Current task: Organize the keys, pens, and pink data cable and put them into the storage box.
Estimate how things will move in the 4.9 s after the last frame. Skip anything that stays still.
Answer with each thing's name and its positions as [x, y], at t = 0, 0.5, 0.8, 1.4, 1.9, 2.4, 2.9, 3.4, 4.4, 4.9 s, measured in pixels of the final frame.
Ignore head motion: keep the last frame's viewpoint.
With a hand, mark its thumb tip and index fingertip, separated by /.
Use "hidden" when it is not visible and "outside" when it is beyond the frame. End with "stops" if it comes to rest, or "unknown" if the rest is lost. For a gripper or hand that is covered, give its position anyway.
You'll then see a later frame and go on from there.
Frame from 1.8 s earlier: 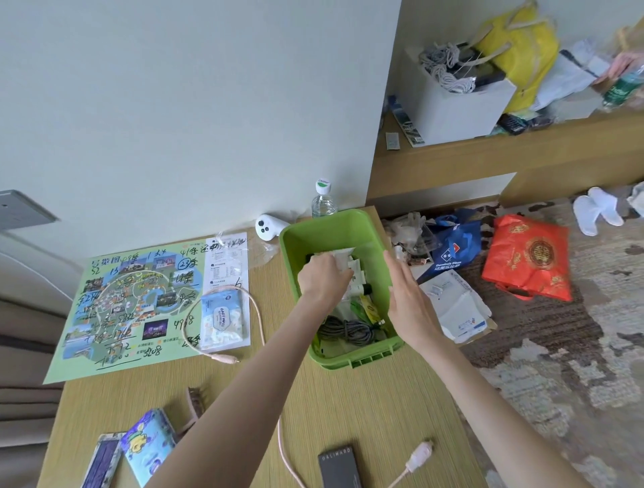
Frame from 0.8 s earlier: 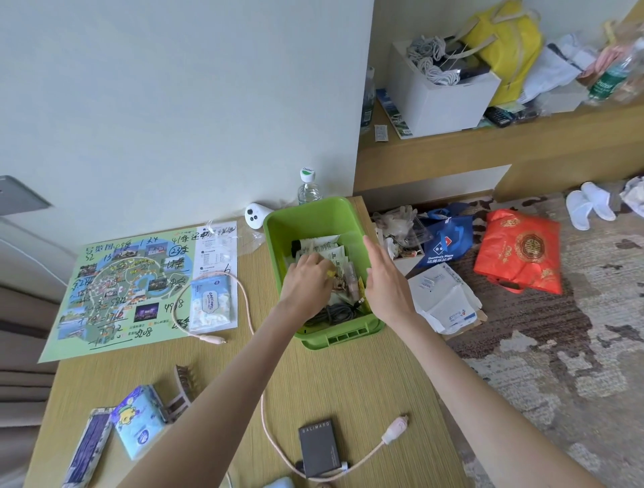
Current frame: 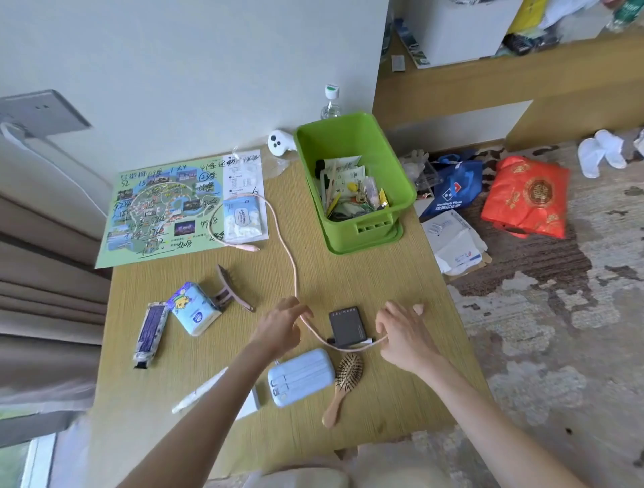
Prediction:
pink data cable: [295, 277] [291, 287] [286, 285] [259, 292] [250, 303] [236, 275] [226, 254] [223, 245] [235, 236] [196, 94]
white charger plug: [249, 405] [249, 405] [249, 405] [249, 405] [240, 383] [223, 336] [218, 331] [217, 323] [187, 253] [84, 146]
left hand: [290, 323]/[312, 315] [313, 327]/[311, 323] [298, 321]/[304, 316] [255, 407]/[244, 380] [252, 393]/[239, 368] [235, 349]/[214, 334] [232, 342]/[209, 328] [236, 330]/[204, 323] [197, 267]/[195, 251] [93, 96]/[98, 115]
right hand: [387, 339]/[380, 332] [409, 337]/[392, 332] [383, 315]/[383, 317] [299, 310]/[279, 310] [265, 340]/[271, 312] [239, 302]/[249, 283] [225, 283]/[236, 275] [223, 275]/[236, 268] [222, 216]/[202, 209] [243, 163]/[238, 181]

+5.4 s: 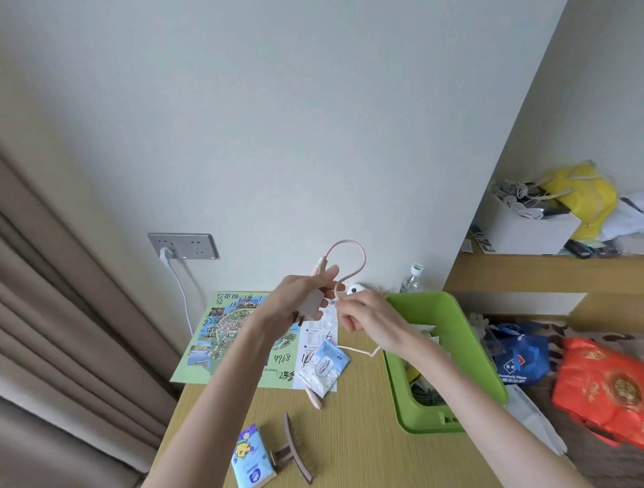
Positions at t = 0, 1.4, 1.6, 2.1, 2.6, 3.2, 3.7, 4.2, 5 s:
pink data cable: [354, 267] [338, 254] [328, 236] [333, 237] [338, 236] [309, 243] [291, 243] [342, 286] [347, 248]
white charger plug: [311, 303] [305, 298] [290, 277] [308, 286] [322, 290] [303, 276] [289, 286] [320, 316] [329, 299]
left hand: [341, 270]/[342, 291] [339, 268]/[338, 284] [320, 244]/[319, 259] [332, 254]/[338, 263] [348, 253]/[341, 269] [314, 243]/[316, 244] [298, 252]/[301, 260] [362, 287]/[354, 303] [357, 261]/[354, 281]
right hand: [337, 306]/[354, 329] [349, 247]/[353, 251] [365, 256]/[365, 264] [353, 254]/[347, 263] [348, 252]/[335, 269] [339, 283]/[346, 289] [352, 288]/[357, 296] [346, 266]/[359, 261] [365, 256]/[356, 273]

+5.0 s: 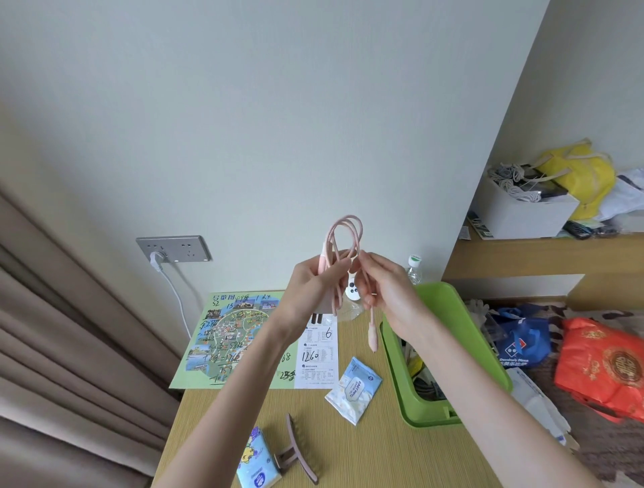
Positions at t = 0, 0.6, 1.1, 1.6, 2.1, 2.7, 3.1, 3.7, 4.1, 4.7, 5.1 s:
pink data cable: [340, 247] [326, 251] [349, 296] [359, 288] [382, 288] [352, 265] [369, 276] [408, 302] [431, 314] [436, 316] [433, 328]
white charger plug: [324, 302] [320, 317] [317, 328] [319, 322] [324, 322] hidden hidden hidden [409, 333] hidden hidden
left hand: [351, 259]/[349, 281] [335, 261]/[331, 276] [357, 314]/[344, 328] [366, 299]/[359, 315] [380, 310]/[376, 323] [354, 268]/[342, 272] [368, 279]/[357, 279] [420, 309]/[408, 304] [444, 312]/[434, 313] [418, 307]/[424, 296] [431, 339]/[427, 314]
right hand: [359, 254]/[351, 272] [357, 291]/[358, 294] [345, 286]/[343, 286] [356, 272]/[356, 272] [360, 276]/[353, 278] [359, 289]/[365, 287] [381, 306]/[373, 288] [424, 296]/[426, 290] [454, 312]/[451, 307] [458, 313]/[459, 294] [466, 321]/[471, 298]

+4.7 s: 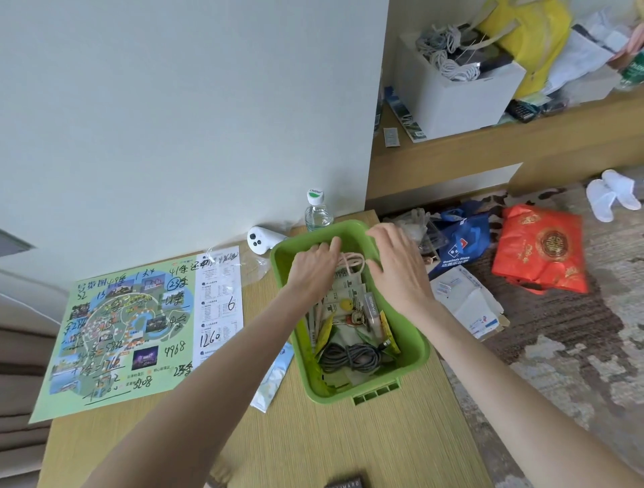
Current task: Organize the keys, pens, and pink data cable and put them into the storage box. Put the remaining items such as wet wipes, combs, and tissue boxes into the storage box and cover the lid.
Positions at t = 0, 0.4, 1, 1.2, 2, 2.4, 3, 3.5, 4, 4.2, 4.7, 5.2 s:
pink data cable: [348, 265] [349, 276] [340, 277] stops
blue and white wet wipe packet: [272, 380] [272, 380] [272, 380] [272, 380] [262, 444] outside outside outside outside [238, 480] [234, 330] [250, 295]
dark flat rectangular case: [345, 483] [345, 483] [345, 483] [345, 483] outside [341, 484] outside outside [336, 481] [326, 429] [343, 312] [346, 304]
small black and silver stick: hidden hidden outside outside outside outside outside outside [313, 452] [297, 402] [331, 302] hidden
light blue power bank: hidden hidden outside outside outside outside outside outside outside outside [248, 368] [261, 337]
left hand: [325, 259]/[331, 243] [346, 291]/[342, 260] [240, 305]/[247, 301] [260, 365]/[239, 349] [258, 455]/[266, 435] outside outside outside outside outside/[248, 458] [256, 321]/[250, 331] [268, 286]/[265, 289]
right hand: [369, 262]/[369, 236] [378, 271]/[384, 239] [362, 315]/[364, 285] [339, 369]/[328, 354] outside/[368, 456] outside outside outside/[360, 484] outside/[334, 486] [328, 456]/[320, 433] [356, 331]/[346, 304] [330, 312]/[364, 279]

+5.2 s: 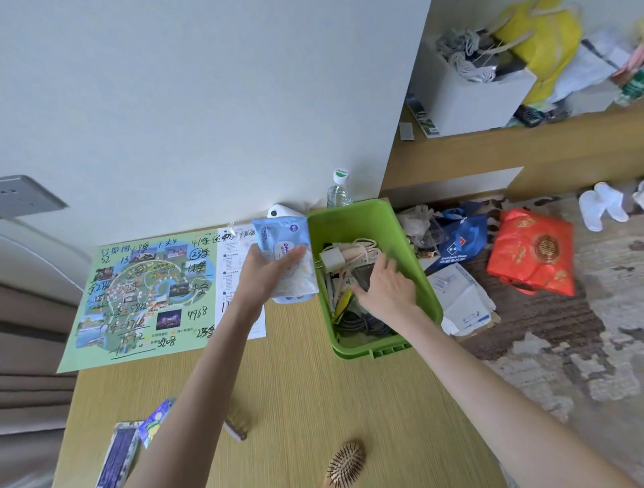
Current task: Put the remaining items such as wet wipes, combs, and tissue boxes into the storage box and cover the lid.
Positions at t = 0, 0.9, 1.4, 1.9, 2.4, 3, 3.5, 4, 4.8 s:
blue and white wet wipe packet: [287, 256] [379, 274] [373, 288] stops
light blue power bank: [291, 297] [353, 307] [382, 311] stops
wooden hairbrush: [344, 466] [344, 466] [344, 466] [344, 466] [329, 476] [255, 436] [221, 394] [246, 398] [392, 282]
white pen: outside outside outside outside outside outside [168, 445] [179, 408] [259, 252]
brown hair claw clip: [234, 427] [234, 427] [234, 427] [234, 427] [234, 427] [234, 427] [208, 410] [236, 406] [358, 264]
blue cartoon tissue pack: [156, 423] [156, 423] [156, 423] [156, 423] [156, 423] [156, 423] [175, 428] [205, 415] [287, 269]
left hand: [304, 248]/[299, 252] [383, 267]/[353, 270] [373, 265]/[354, 259] [288, 407]/[290, 405] outside outside/[159, 473] [184, 457]/[146, 416] [216, 444]/[176, 408] [309, 284]/[265, 241]
right hand: [350, 282]/[383, 255] [417, 278]/[419, 265] [416, 281]/[423, 260] [372, 431]/[358, 410] outside/[314, 476] [251, 463]/[253, 441] [204, 429]/[221, 409] [246, 416]/[247, 400] [365, 266]/[377, 283]

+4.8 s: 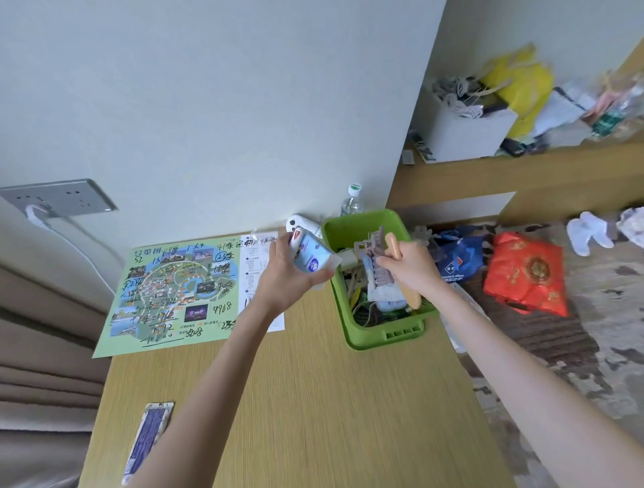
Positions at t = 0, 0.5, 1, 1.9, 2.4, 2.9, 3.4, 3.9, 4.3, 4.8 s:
wooden hairbrush: [402, 272] [387, 263] [358, 247] [353, 243] hidden hidden hidden hidden hidden hidden
white pen: [296, 239] [305, 232] [313, 220] hidden hidden [355, 243] stops
brown hair claw clip: [373, 257] [354, 275] stops
blue cartoon tissue pack: [315, 258] [320, 249] [328, 237] [399, 257] stops
purple cream tube: [147, 440] [147, 440] [147, 440] [147, 440] [147, 440] [147, 440] [157, 422] [219, 366] [330, 258] [387, 308]
left hand: [337, 265]/[298, 233] [340, 259]/[304, 229] [347, 248]/[312, 213] [412, 265]/[385, 231] [372, 235]/[384, 225] [314, 271]/[325, 266] [181, 426]/[150, 404] [224, 373]/[217, 351] [339, 266]/[335, 238] [382, 298]/[380, 285]
right hand: [380, 257]/[390, 272] [374, 243]/[380, 257] [359, 246]/[359, 230] [427, 271]/[425, 253] [426, 272]/[425, 252] [399, 278]/[397, 255] [312, 375]/[299, 359] [322, 335]/[310, 323] [388, 273]/[379, 267] [418, 279]/[425, 253]

